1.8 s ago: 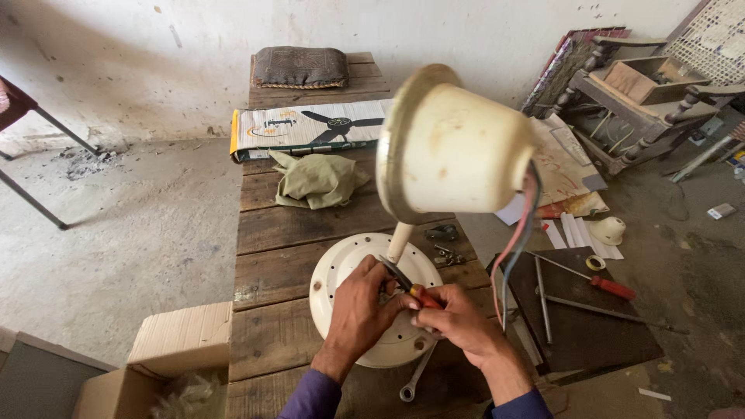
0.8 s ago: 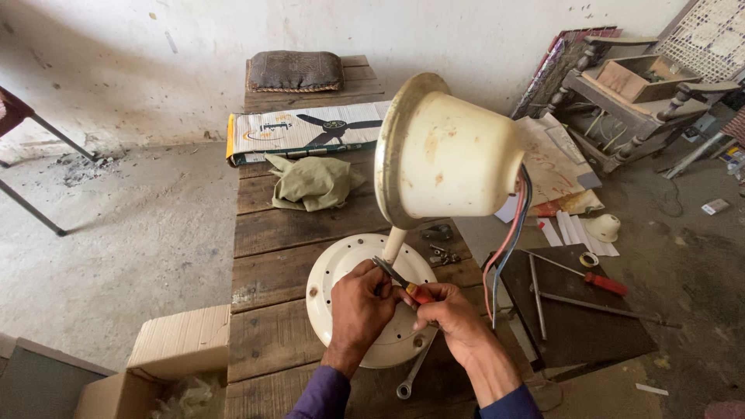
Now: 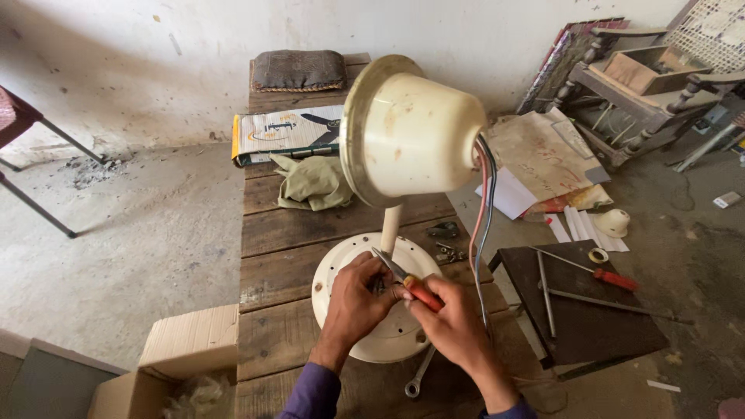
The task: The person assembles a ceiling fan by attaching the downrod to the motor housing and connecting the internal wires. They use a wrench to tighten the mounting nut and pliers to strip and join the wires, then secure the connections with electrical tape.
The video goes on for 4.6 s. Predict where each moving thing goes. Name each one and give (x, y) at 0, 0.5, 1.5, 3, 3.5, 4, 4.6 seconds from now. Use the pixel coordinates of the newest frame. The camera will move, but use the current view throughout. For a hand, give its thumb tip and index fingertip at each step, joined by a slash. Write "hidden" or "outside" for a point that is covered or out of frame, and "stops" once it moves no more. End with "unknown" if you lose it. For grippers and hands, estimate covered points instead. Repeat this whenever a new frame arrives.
red and yellow handled pliers: (410, 282) (409, 287) (407, 297) (404, 305) (418, 287) (413, 286) (419, 288)
left hand: (410, 292)/(385, 282) (413, 302)/(395, 275) (412, 306)/(394, 269) (403, 317)/(394, 275) (399, 284)/(401, 268) (405, 287)/(390, 279) (420, 297)/(389, 295)
right hand: (409, 303)/(412, 302) (406, 301)/(413, 294) (399, 322)/(402, 318) (395, 328)/(397, 322) (412, 312)/(420, 317) (413, 312)/(420, 309) (418, 316)/(418, 312)

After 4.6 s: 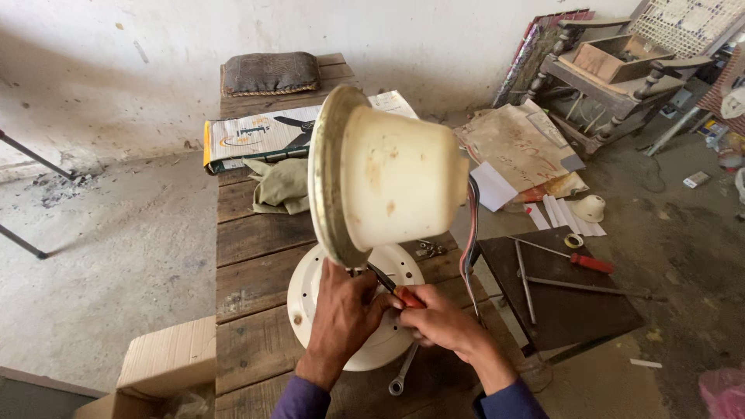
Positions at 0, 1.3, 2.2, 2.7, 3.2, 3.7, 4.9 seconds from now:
red and yellow handled pliers: (398, 291) (403, 277) (397, 290) (435, 285) (424, 275) (471, 299) (459, 330)
left hand: (397, 301)/(367, 301) (400, 290)/(371, 295) (385, 292)/(375, 286) (389, 279)/(371, 288) (401, 287)/(371, 292) (380, 308)/(369, 273) (373, 298)/(362, 285)
right hand: (398, 319)/(399, 314) (398, 298)/(407, 292) (401, 273)/(400, 305) (445, 260)/(421, 288) (415, 293)/(417, 301) (462, 306)/(483, 302) (398, 282)/(391, 267)

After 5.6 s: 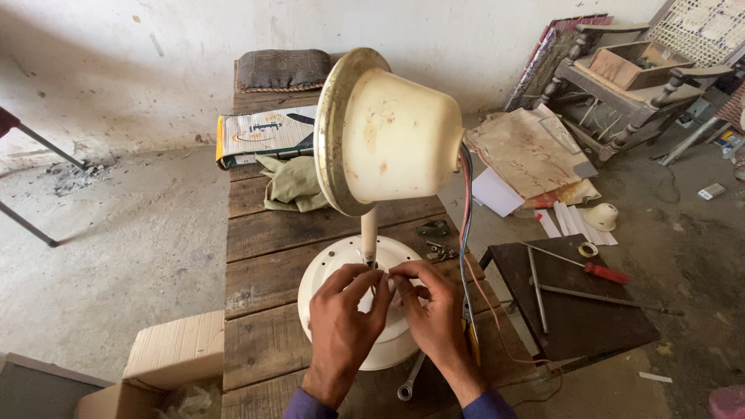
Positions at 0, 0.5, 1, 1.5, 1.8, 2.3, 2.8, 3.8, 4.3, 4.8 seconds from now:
small grey capacitor with wire leads: (385, 285) (383, 289) (377, 293) (374, 297) (372, 297) (375, 298) (379, 292) stops
left hand: (385, 283)/(380, 276) (356, 266)/(357, 264) (362, 281)/(363, 273) (367, 295)/(364, 278) (351, 275)/(357, 270) (349, 284)/(360, 276) (359, 282)/(366, 277) (377, 274)/(366, 273) (375, 287)/(361, 273) (361, 295)/(371, 295)
right hand: (398, 280)/(392, 272) (400, 276)/(394, 275) (385, 290)/(379, 278) (373, 292)/(373, 281) (374, 306)/(376, 298) (383, 312)/(377, 298) (388, 281)/(388, 269) (384, 300)/(389, 279) (390, 301)/(394, 289) (391, 301)/(394, 287)

